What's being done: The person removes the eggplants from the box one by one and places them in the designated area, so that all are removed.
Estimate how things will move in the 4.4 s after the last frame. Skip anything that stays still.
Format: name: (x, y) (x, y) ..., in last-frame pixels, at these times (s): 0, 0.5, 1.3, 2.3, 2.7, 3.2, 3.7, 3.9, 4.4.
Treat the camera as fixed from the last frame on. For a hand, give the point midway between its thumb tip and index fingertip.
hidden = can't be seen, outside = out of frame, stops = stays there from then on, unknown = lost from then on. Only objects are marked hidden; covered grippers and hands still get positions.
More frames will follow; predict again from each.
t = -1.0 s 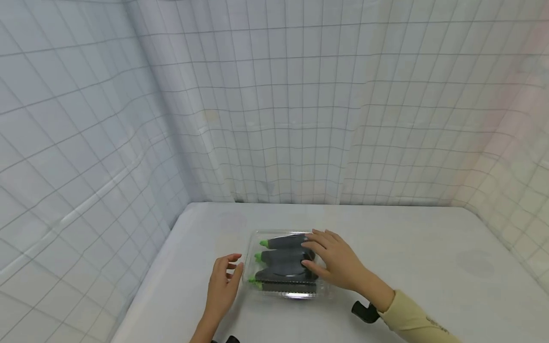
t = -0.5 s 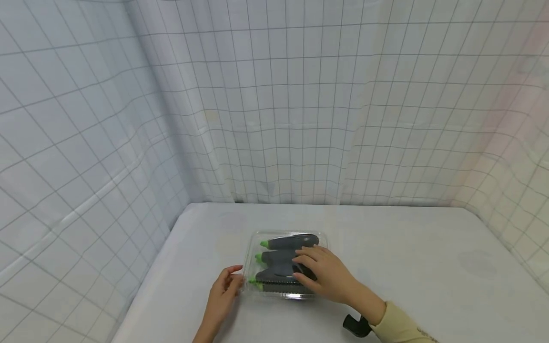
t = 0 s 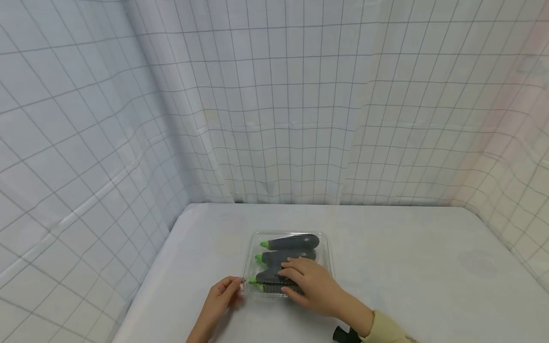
right hand: (272, 281) (257, 290) (252, 298) (251, 298) (250, 297) (250, 294) (251, 292) stops

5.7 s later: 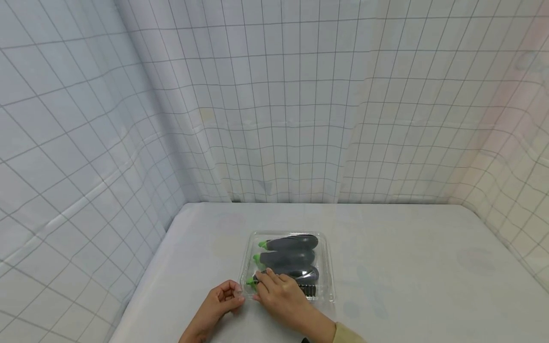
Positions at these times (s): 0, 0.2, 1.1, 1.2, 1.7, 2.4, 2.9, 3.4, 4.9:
right hand: (249, 292) (250, 294) (249, 296) (248, 296) (249, 293) (249, 289) (250, 289) (249, 289) (275, 302)

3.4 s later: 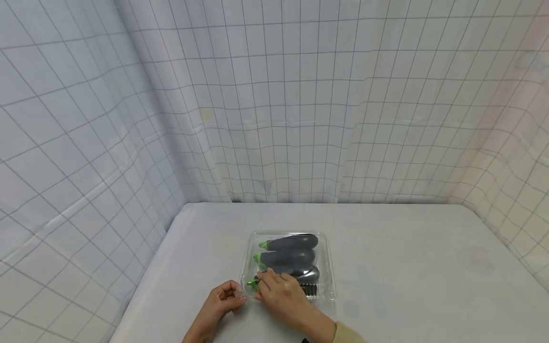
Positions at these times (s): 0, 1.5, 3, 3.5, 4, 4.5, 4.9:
left hand: (236, 294) (235, 294) (247, 300) (264, 299) (278, 300) (297, 299) (300, 298)
right hand: (249, 289) (276, 302) (308, 298) stops

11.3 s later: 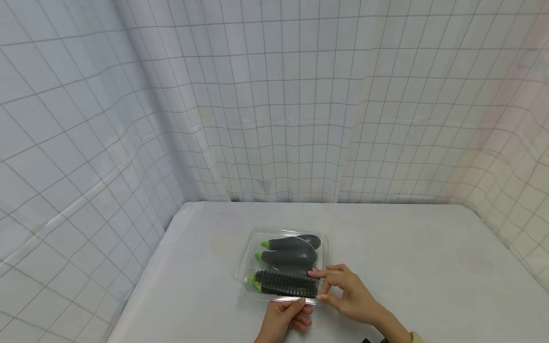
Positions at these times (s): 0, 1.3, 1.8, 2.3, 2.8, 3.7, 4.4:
clear plastic clamshell box: (287, 265) (286, 266) (286, 264) (287, 260) (287, 255) stops
left hand: (298, 302) (297, 303) (297, 305) (297, 304) (297, 304) (296, 302) (246, 294)
right hand: (311, 298) (306, 284) (314, 257) (320, 227) (317, 222) (314, 228) (313, 229)

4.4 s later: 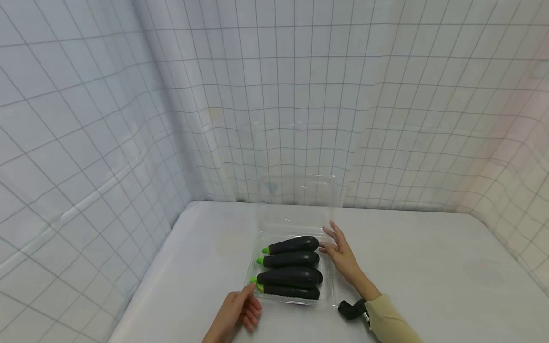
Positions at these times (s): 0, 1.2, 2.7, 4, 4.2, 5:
left hand: (250, 295) (238, 286) stops
right hand: (318, 232) (319, 237) (322, 228) (271, 279) stops

